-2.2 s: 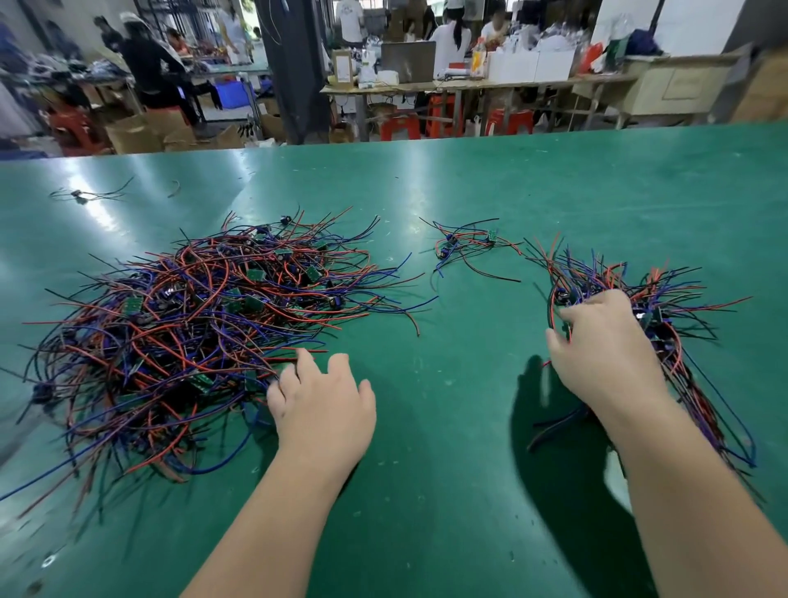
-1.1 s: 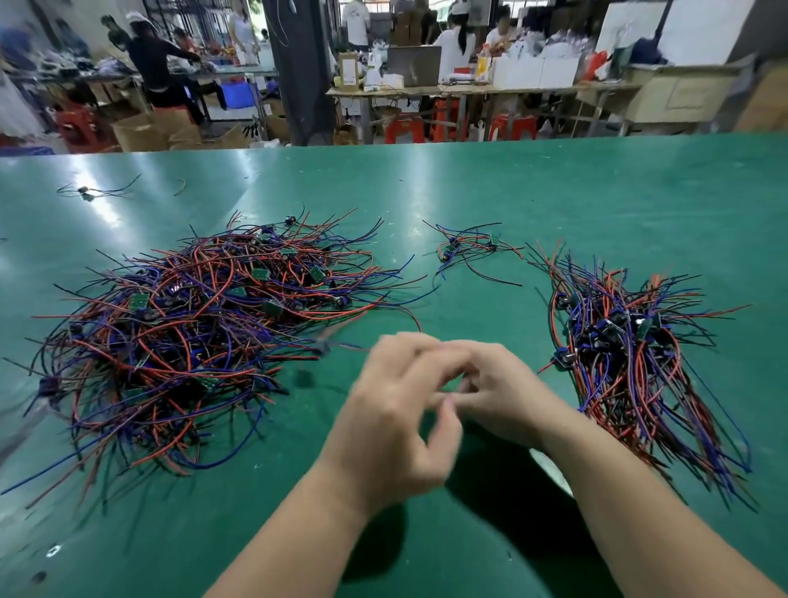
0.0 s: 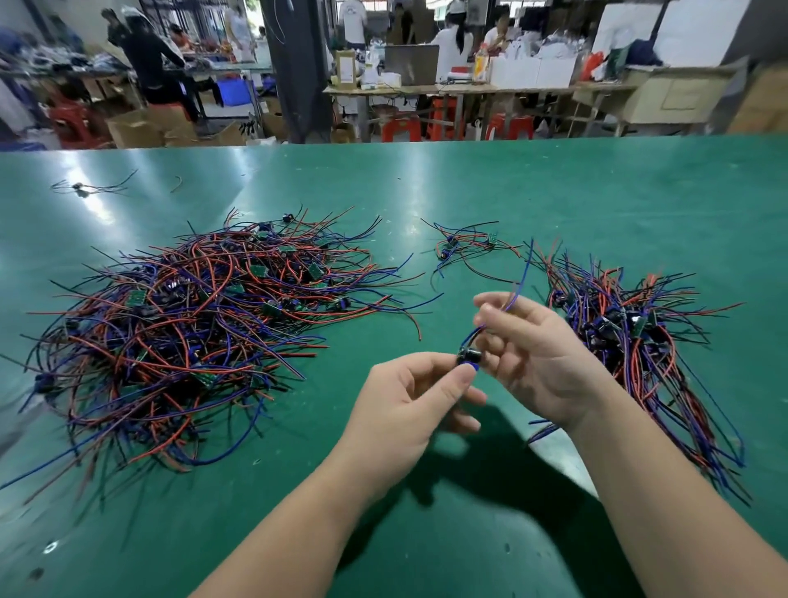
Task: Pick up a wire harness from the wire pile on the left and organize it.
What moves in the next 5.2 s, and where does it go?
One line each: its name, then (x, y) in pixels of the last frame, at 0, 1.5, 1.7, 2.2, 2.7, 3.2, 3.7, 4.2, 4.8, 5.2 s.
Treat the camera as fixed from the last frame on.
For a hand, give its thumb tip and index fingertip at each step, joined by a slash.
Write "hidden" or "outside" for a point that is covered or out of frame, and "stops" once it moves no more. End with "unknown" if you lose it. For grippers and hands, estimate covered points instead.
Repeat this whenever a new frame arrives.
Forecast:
red, blue and black wire harness: (469, 356) (472, 423) (475, 430) (468, 433) (435, 346) (439, 333) (451, 358) (467, 396) (449, 389) (428, 364)
left hand: (477, 373)/(483, 377) (483, 411)/(486, 431) (490, 419)/(491, 437) (484, 427)/(480, 442) (426, 343)/(450, 343) (444, 350)/(437, 359) (459, 364)/(458, 378) (478, 406)/(462, 413) (462, 399)/(447, 405) (433, 385)/(431, 377)
right hand: (483, 310)/(476, 304) (479, 343)/(477, 347) (505, 324)/(500, 325) (517, 302)/(514, 310) (470, 342)/(471, 349) (451, 329)/(448, 335) (446, 344)/(457, 340) (517, 294)/(527, 299) (567, 282)/(544, 295) (419, 367)/(430, 365)

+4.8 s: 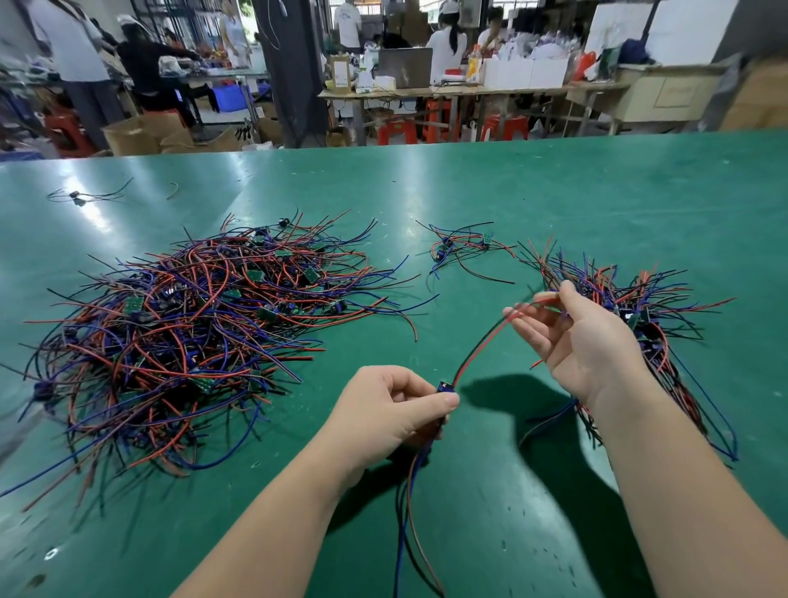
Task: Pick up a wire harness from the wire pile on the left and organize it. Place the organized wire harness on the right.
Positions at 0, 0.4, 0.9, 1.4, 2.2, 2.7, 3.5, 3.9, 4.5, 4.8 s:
red, blue and black wire harness: (445, 390) (423, 366) (558, 315) hidden hidden hidden hidden hidden hidden hidden
red, blue and black wire harness: hidden hidden hidden hidden (459, 327) (438, 338) (399, 328) (453, 374) (452, 382) (442, 391)
left hand: (457, 400)/(442, 406) (428, 386)/(426, 378) (336, 360)/(341, 321) (286, 374)/(287, 344) (437, 382)/(456, 318) (427, 358)/(410, 334) (400, 328)/(413, 342) (460, 381)/(456, 393) (458, 380)/(446, 406) (449, 383)/(448, 395)
right hand: (559, 282)/(537, 295) (414, 369)/(425, 366) (554, 324)/(554, 320) (513, 326)/(512, 319) (425, 352)/(418, 350) (461, 315)/(450, 310) (413, 348)/(390, 362) (442, 338)/(425, 338) (443, 366)/(443, 367) (429, 376)/(433, 383)

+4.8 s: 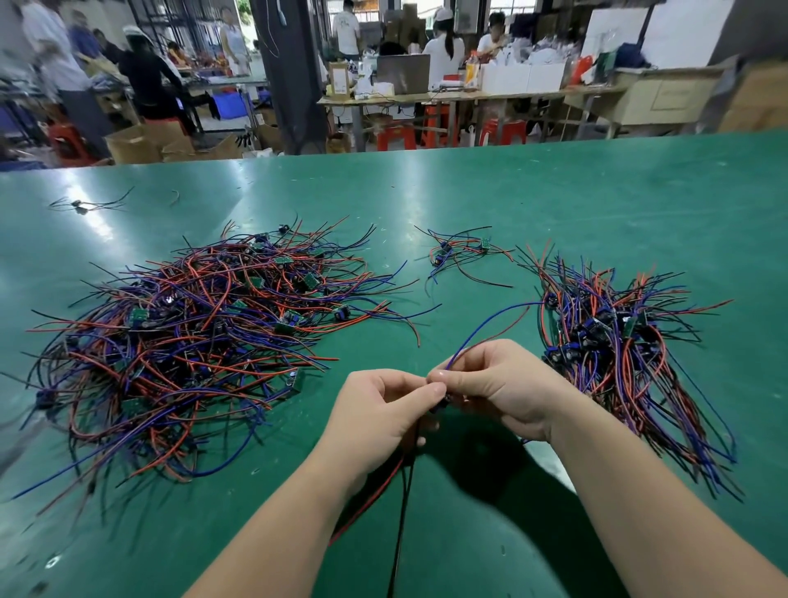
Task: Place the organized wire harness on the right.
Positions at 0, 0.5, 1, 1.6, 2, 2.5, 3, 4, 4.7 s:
red, blue and black wire harness: (440, 395) (462, 436) (429, 369) (402, 337) (478, 333) (438, 387) (457, 446) (441, 353) hidden
left hand: (446, 387)/(445, 399) (468, 423)/(487, 423) (421, 359)/(423, 357) (405, 345)/(390, 343) (461, 395)/(471, 358) (446, 386)/(450, 397) (476, 434)/(470, 435) (406, 343)/(427, 356) (313, 362)/(326, 344)
right hand: (426, 381)/(431, 387) (507, 311)/(514, 313) (474, 341)/(471, 333) (420, 344)/(411, 362) (470, 312)/(464, 314) (417, 366)/(430, 373) (494, 307)/(502, 323) (432, 362)/(433, 349) (508, 328)/(509, 315)

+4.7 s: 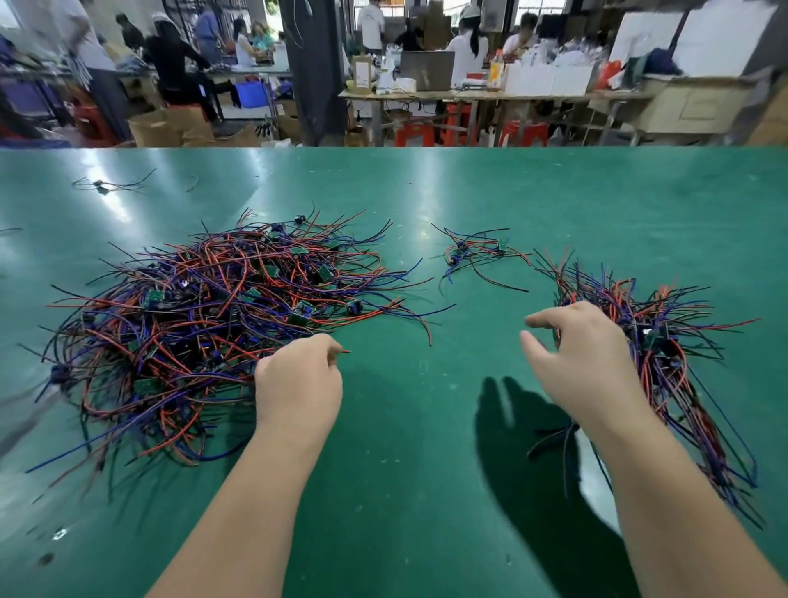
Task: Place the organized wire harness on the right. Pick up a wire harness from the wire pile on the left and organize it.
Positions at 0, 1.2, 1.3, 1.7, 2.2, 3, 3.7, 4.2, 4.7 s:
red, blue and black wire harness: (335, 351) (455, 336) (466, 331) (455, 342) (422, 373) (443, 383) (467, 446) (443, 364) (437, 347)
left hand: (325, 355)/(338, 338) (413, 366)/(409, 303) (409, 357)/(410, 331) (423, 348)/(433, 350) (417, 373)/(422, 314) (444, 383)/(434, 364) (477, 458)/(480, 438) (444, 357)/(445, 348) (434, 348)/(421, 331)
right hand: (525, 332)/(526, 319) (457, 329)/(459, 319) (470, 322)/(469, 312) (460, 333)/(454, 323) (419, 371)/(419, 371) (433, 369)/(440, 372) (522, 318)/(530, 321) (452, 386)/(468, 384) (437, 346)/(443, 345)

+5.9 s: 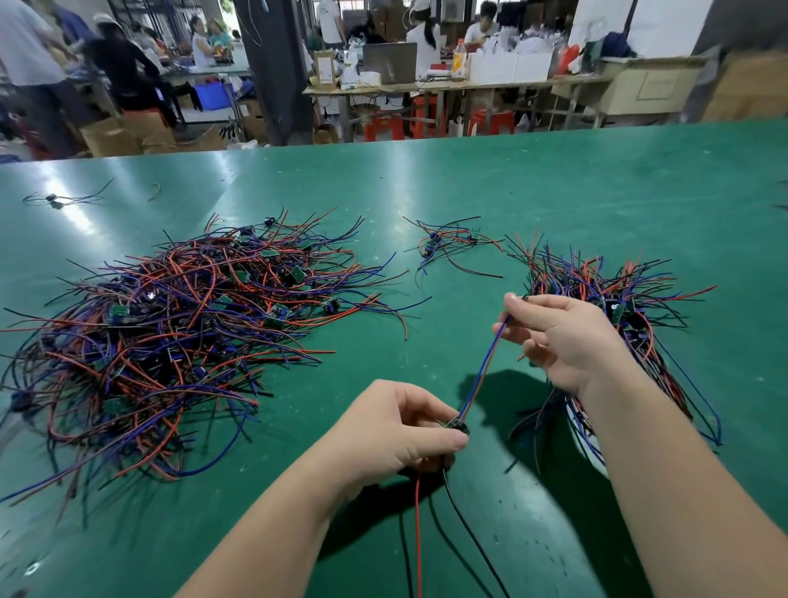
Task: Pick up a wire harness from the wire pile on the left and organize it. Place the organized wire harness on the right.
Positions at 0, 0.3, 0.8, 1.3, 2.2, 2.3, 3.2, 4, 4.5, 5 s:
red, blue and black wire harness: (457, 428) (427, 367) (409, 352) (499, 283) (546, 341) (546, 341) hidden hidden hidden hidden
red, blue and black wire harness: hidden hidden hidden hidden (312, 352) (313, 364) (421, 333) (452, 369) (434, 375) (445, 399)
left hand: (467, 442)/(457, 425) (434, 382)/(439, 372) (407, 370)/(418, 348) (407, 353)/(416, 338) (302, 367)/(306, 349) (292, 365)/(306, 341) (372, 337)/(359, 294) (462, 392)/(467, 393) (448, 385)/(432, 381) (454, 402)/(449, 406)
right hand: (501, 297)/(510, 304) (534, 279)/(507, 291) (400, 359)/(407, 354) (492, 296)/(494, 276) (555, 301)/(552, 300) (546, 289)/(537, 288) (485, 274)/(462, 295) (445, 330)/(431, 323) (422, 358)/(429, 330) (475, 310)/(479, 304)

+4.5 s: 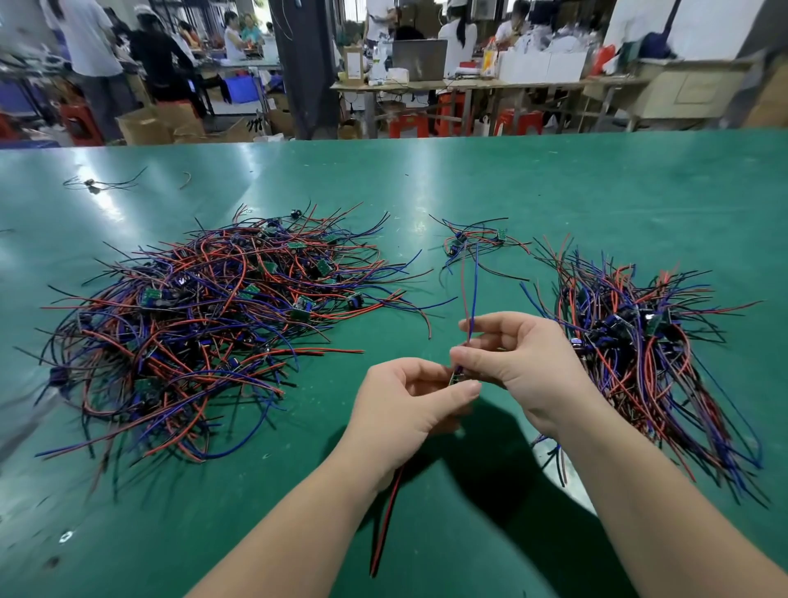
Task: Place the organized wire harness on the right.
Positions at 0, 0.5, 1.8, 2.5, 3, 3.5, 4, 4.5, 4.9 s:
red, blue and black wire harness: (461, 376) (471, 401) (455, 310) (448, 367) (484, 403) (473, 403) (439, 350) (583, 346) hidden
left hand: (475, 387)/(458, 382) (482, 405)/(476, 408) (459, 360)/(452, 333) (459, 366)/(459, 380) (501, 415)/(494, 425) (487, 408)/(476, 414) (429, 372)/(447, 360) (340, 356)/(324, 314) (317, 365)/(333, 343)
right hand: (449, 358)/(457, 330) (505, 312)/(510, 306) (465, 316)/(462, 314) (450, 364)/(449, 373) (513, 315)/(525, 307) (577, 286)/(563, 289) (429, 357)/(432, 344) (598, 310)/(594, 313) (516, 317)/(511, 320)

